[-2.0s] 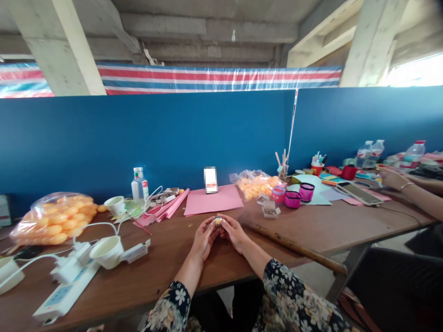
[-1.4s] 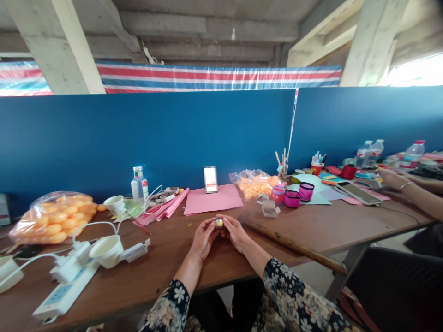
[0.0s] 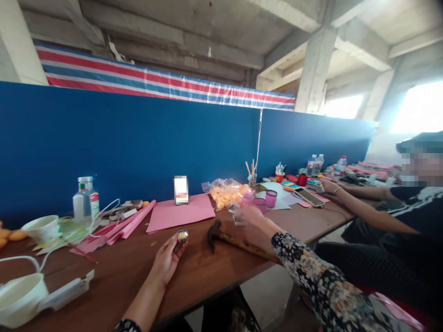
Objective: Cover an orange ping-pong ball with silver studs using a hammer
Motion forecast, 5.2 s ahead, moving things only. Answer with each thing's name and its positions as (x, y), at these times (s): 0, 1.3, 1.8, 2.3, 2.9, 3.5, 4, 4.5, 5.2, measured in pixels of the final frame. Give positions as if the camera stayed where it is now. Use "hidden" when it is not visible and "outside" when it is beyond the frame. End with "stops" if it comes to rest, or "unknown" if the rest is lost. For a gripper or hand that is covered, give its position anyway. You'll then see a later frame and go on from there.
small silver stud: hidden hidden hidden hidden hidden hidden (200, 227) (182, 234) (181, 235)

